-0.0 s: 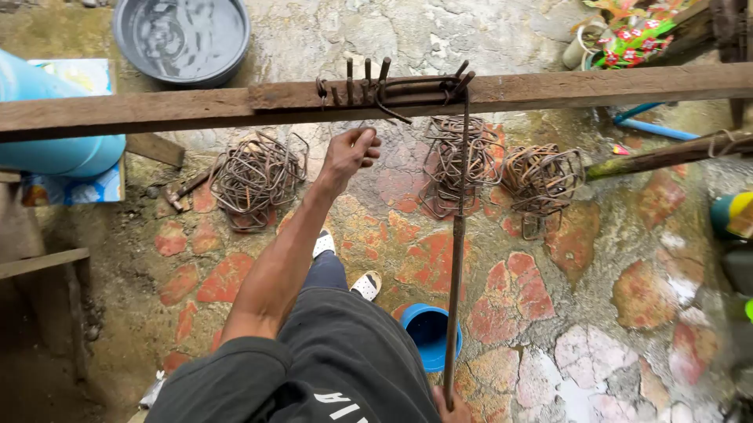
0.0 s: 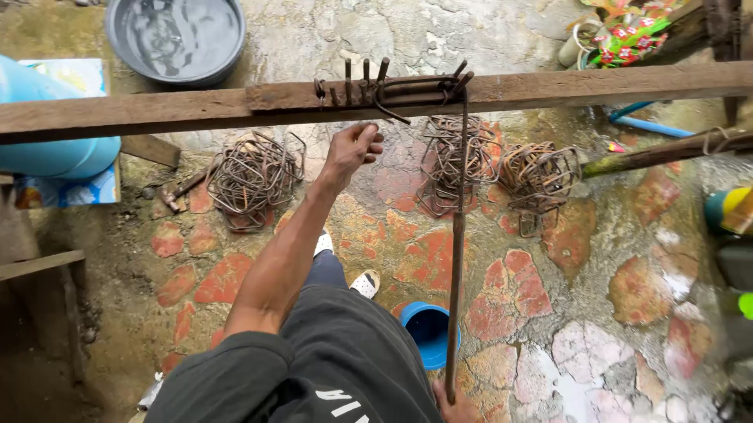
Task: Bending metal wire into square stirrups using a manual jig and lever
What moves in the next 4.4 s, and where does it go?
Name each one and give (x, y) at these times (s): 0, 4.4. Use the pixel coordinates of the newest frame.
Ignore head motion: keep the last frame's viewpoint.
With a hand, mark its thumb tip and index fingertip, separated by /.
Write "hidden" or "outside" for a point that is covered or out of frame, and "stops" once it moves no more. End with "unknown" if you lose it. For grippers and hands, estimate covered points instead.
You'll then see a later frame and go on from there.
left hand: (376, 128)/(380, 133) (384, 116)/(388, 127)
right hand: (435, 382)/(439, 392) outside

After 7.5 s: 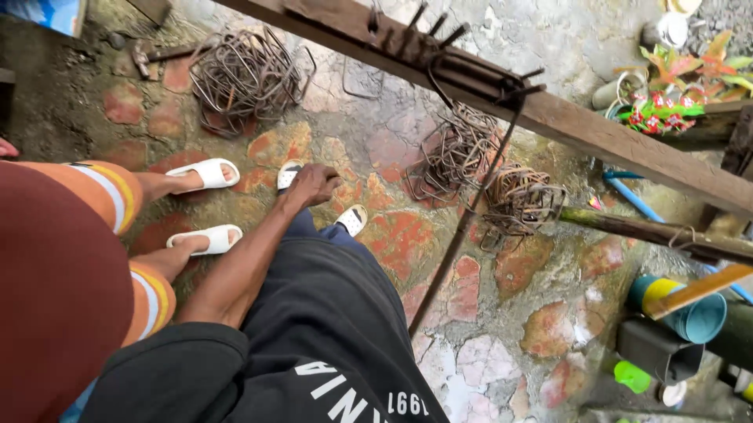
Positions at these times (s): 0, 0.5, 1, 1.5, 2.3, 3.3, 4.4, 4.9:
long metal pipe lever: hidden (460, 248) (456, 253) (454, 248) (456, 248) (478, 241) (409, 215) hidden
bent steel rod with hooked end: (476, 66) (476, 66) (476, 66) (476, 66) (472, 77) (520, 54) (342, 12) (399, 42)
left hand: (341, 181)/(338, 184) (403, 117)/(408, 124) (389, 108)/(393, 115) (388, 97)/(388, 104) (430, 98)/(429, 109) (459, 90)/(472, 95) outside/(359, 8) (387, 83)/(397, 96)

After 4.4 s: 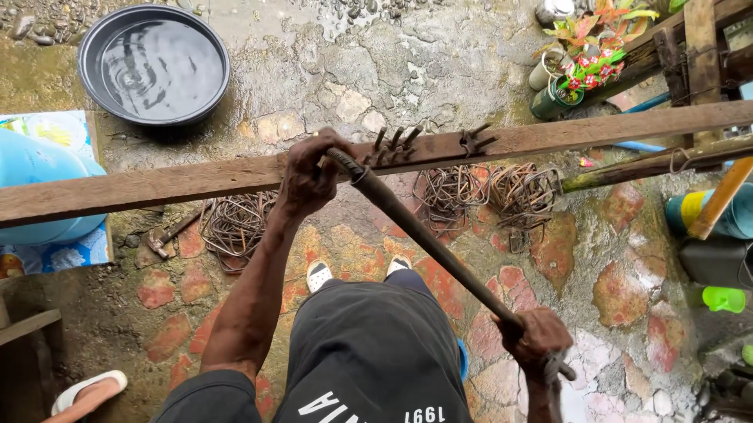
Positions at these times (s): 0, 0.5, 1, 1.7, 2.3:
long metal pipe lever: (453, 268) hidden hidden (576, 132) (578, 135)
bent steel rod with hooked end: (339, 157) (389, 148) (407, 157) (406, 168) (406, 168)
left hand: (345, 153)/(359, 158) (393, 187)/(402, 189) (407, 183)/(422, 192) stops

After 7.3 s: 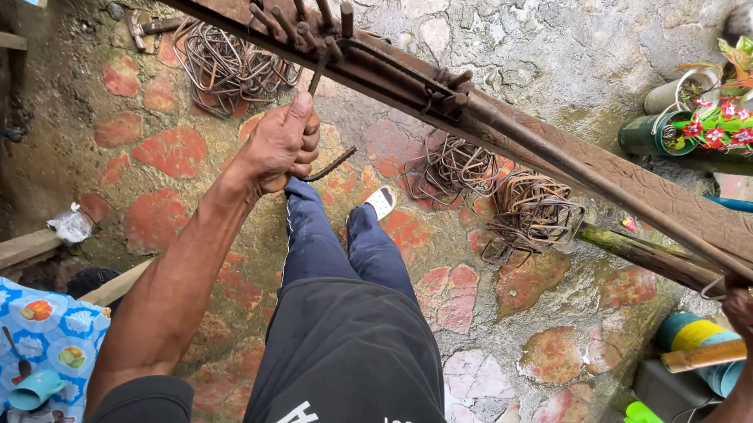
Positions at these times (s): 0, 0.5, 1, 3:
long metal pipe lever: hidden hidden (619, 180) (515, 136)
bent steel rod with hooked end: (320, 68) (320, 67) (322, 67) (374, 38)
left hand: (307, 88)/(305, 130) (309, 86)/(301, 129) (310, 88)/(305, 125) (360, 91)/(339, 104)

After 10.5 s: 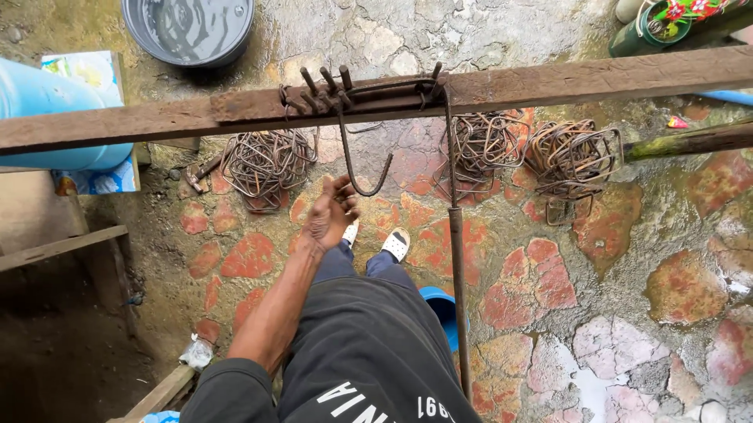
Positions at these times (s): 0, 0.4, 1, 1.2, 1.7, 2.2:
long metal pipe lever: hidden hidden (441, 255) (446, 263) (482, 261) (597, 278)
bent steel rod with hooked end: (342, 118) (342, 118) (341, 124) (342, 129) (352, 123) (316, 128)
left hand: (327, 177)/(350, 178) (307, 144)/(325, 145) (320, 125)/(340, 132) (327, 127)/(343, 132) (329, 127)/(344, 129) (248, 90)/(297, 107)

